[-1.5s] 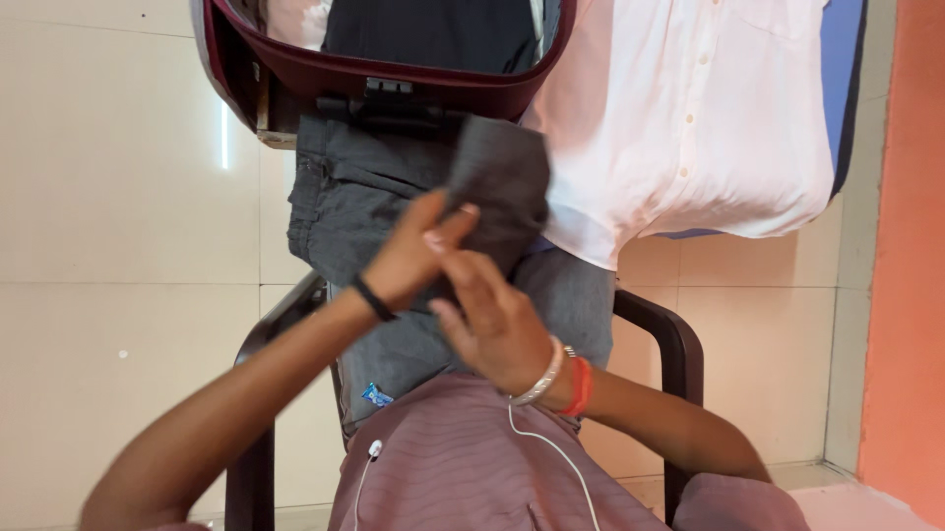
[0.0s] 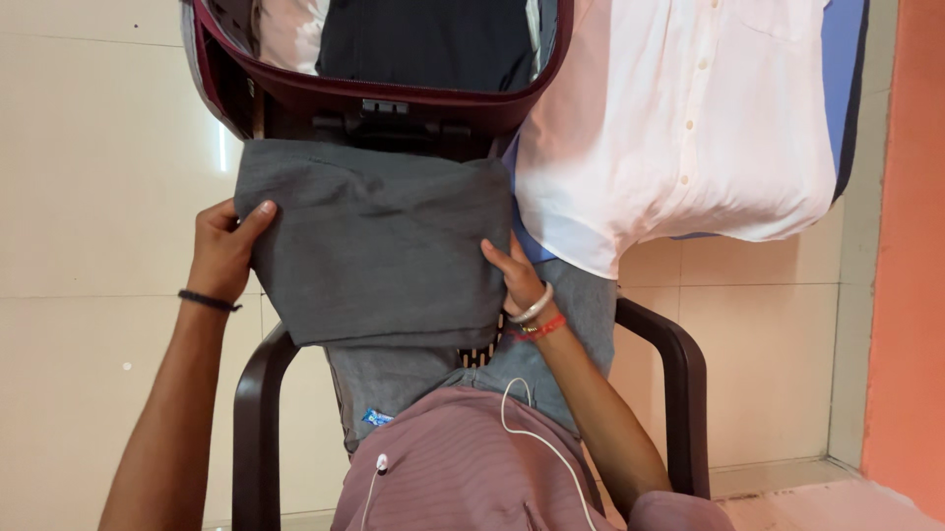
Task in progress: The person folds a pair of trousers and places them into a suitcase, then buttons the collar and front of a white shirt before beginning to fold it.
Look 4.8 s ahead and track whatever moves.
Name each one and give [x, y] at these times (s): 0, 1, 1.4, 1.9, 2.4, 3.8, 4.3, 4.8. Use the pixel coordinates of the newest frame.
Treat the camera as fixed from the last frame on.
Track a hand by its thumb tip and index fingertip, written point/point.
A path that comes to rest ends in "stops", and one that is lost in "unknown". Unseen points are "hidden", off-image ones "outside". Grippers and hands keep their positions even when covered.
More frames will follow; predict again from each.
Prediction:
dark grey trousers: [381, 243] [490, 239] [531, 191] [407, 201] [446, 228] outside outside outside
left hand: [273, 206]/[280, 212] [496, 419]/[511, 396] [383, 213]/[422, 189] [396, 218]/[409, 160] [355, 194]/[410, 149] outside [374, 12]/outside [358, 47]/outside
right hand: [489, 245]/[484, 215] [570, 211]/[549, 155] [597, 209]/[564, 135] [430, 302]/[417, 180] [592, 204]/[556, 172] outside outside [542, 67]/outside

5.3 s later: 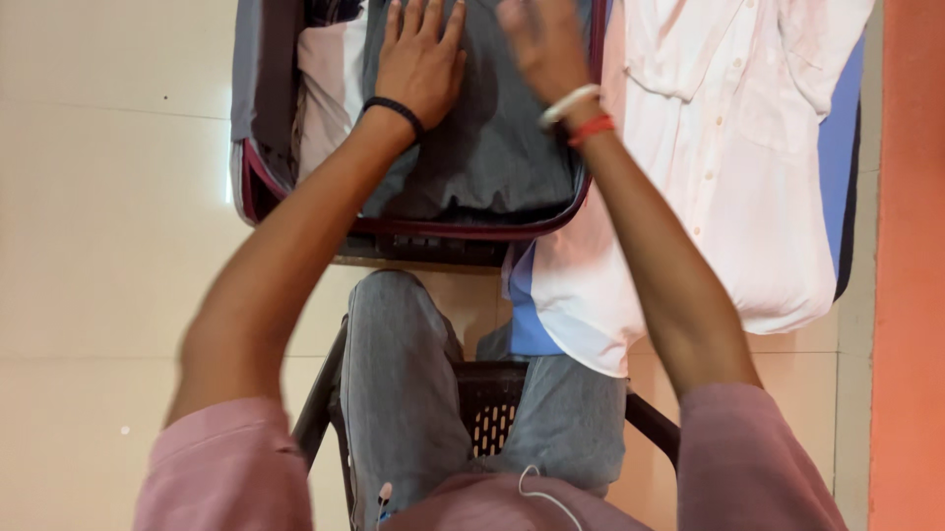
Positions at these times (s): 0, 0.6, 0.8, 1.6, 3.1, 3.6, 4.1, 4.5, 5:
dark grey trousers: [475, 106] [463, 119] [468, 110] [449, 94] [449, 99] [446, 121] stops
white button-up shirt: [709, 162] [709, 162] [709, 162] [709, 162] [709, 162] [684, 164] [680, 181] [685, 192] [691, 207]
left hand: [460, 51]/outside [448, 63]/[417, 2] [455, 85]/[436, 29] [441, 209]/[448, 125] [410, 186]/[419, 139] [422, 290]/[420, 273] [452, 338]/[454, 326] [487, 329]/[489, 322] [520, 294]/[512, 275]
right hand: [504, 17]/outside [471, 71]/[494, 20] [472, 95]/[493, 39] [470, 208]/[460, 131] [468, 182]/[461, 136] [679, 181]/[691, 176] [644, 192]/[660, 178] [556, 254]/[571, 220] [493, 372]/[491, 328]

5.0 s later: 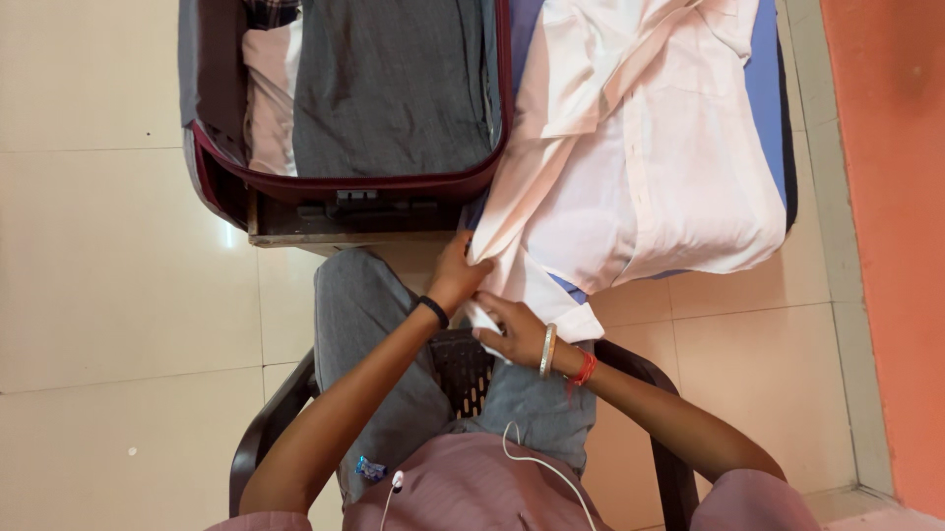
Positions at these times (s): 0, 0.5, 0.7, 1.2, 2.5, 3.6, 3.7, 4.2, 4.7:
white button-up shirt: [635, 140] [632, 141] [638, 145] [616, 160] [585, 218] [513, 255] [507, 248] [455, 233] [489, 187]
left hand: [492, 254]/[483, 237] [475, 257]/[465, 228] [458, 269]/[463, 240] [450, 246]/[443, 266] [495, 268]/[479, 222] [326, 216]/[333, 168] [268, 216]/[267, 165] [199, 75]/[200, 14] [379, 139]/[366, 107]
right hand: [475, 331]/[470, 291] [611, 179]/[632, 153] [636, 175]/[646, 157] [602, 229]/[597, 212] [558, 177]/[562, 159] [623, 181]/[612, 145] [643, 167]/[636, 139] [642, 142]/[619, 139] [559, 147]/[564, 120]

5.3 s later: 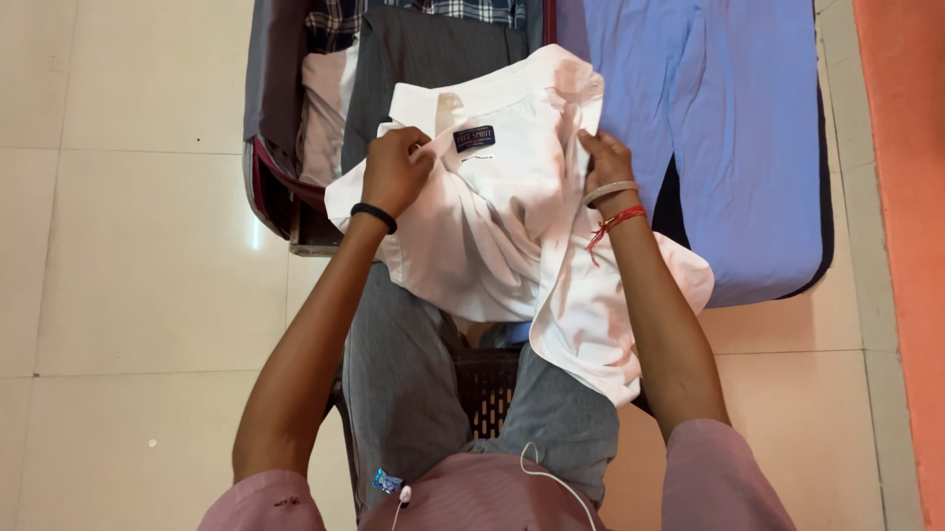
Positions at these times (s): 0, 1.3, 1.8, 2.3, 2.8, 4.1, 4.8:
white button-up shirt: [517, 218] [518, 238] stops
left hand: [428, 151]/[427, 143] [431, 156]/[430, 135] [478, 148]/[475, 120] [459, 136]/[450, 139] [455, 131]/[457, 134] [459, 142]/[461, 150] [453, 145]/[459, 156]
right hand: [581, 134]/[577, 126] [498, 177]/[502, 155] [493, 131]/[491, 116] [494, 137]/[503, 116] [481, 144]/[479, 130] [476, 144]/[473, 139] [471, 157]/[463, 145]

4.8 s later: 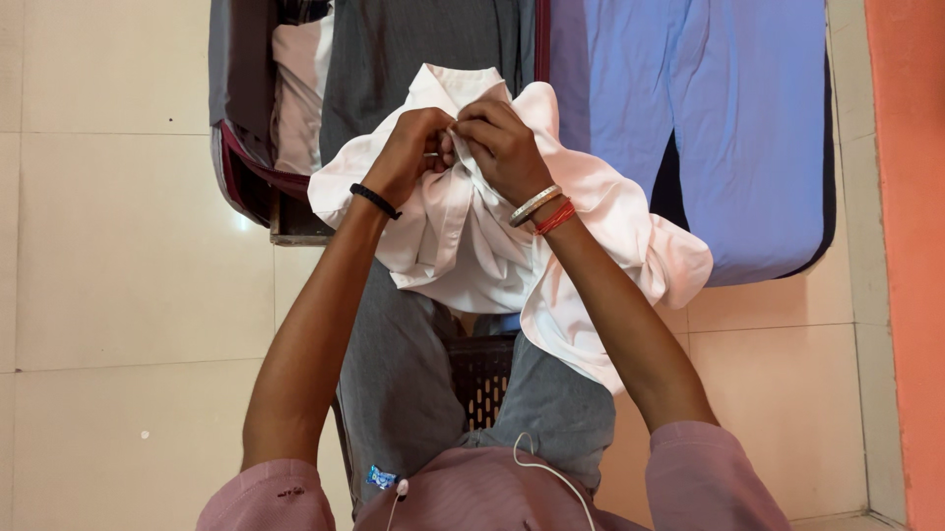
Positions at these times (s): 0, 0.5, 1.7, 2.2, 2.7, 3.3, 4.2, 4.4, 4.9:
left hand: [447, 124]/[453, 135] [452, 114]/[456, 128] [461, 127]/[456, 121] [456, 133]/[453, 127] [454, 122]/[461, 133] [444, 105]/[447, 108] [474, 148]/[464, 145] [476, 155]/[473, 141] [481, 161]/[475, 155]
right hand: [466, 136]/[457, 124] [471, 132]/[464, 112] [472, 124]/[475, 113] [470, 127]/[476, 114] [466, 131]/[471, 118] [464, 151]/[476, 116] [487, 143]/[489, 138] [484, 149]/[487, 142] [487, 165]/[491, 154]

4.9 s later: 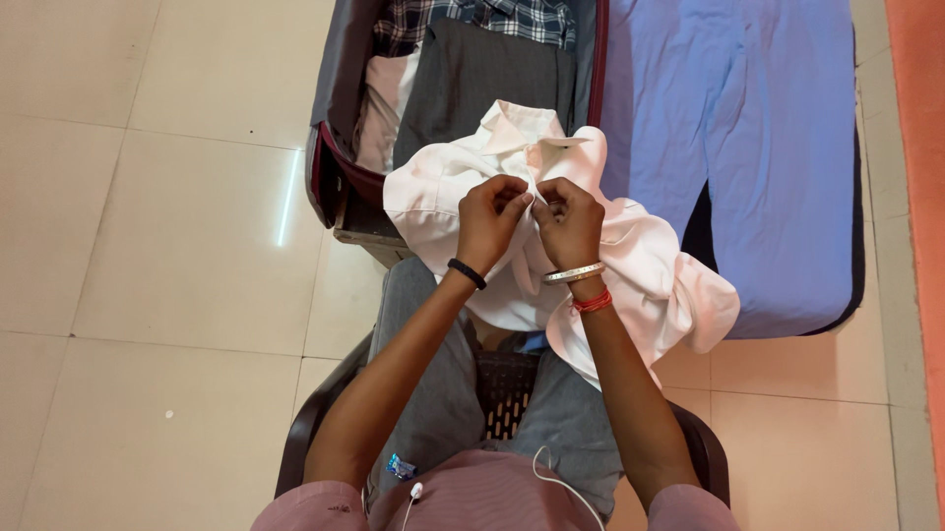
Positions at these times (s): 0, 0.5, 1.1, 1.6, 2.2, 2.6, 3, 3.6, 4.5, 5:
left hand: [528, 197]/[523, 191] [512, 208]/[507, 203] [518, 236]/[522, 220] [525, 237]/[524, 229] [525, 242]/[523, 237] [522, 242]/[527, 235] [531, 244]/[526, 238] [526, 232]/[521, 234] [530, 201]/[522, 203] [514, 215]/[514, 197]
right hand: [533, 202]/[538, 192] [542, 211]/[549, 203] [543, 238]/[549, 220] [537, 241]/[546, 224] [545, 241]/[541, 229] [536, 249]/[541, 231] [533, 245]/[552, 235] [541, 239]/[568, 245] [526, 245]/[552, 222] [562, 235]/[571, 215]

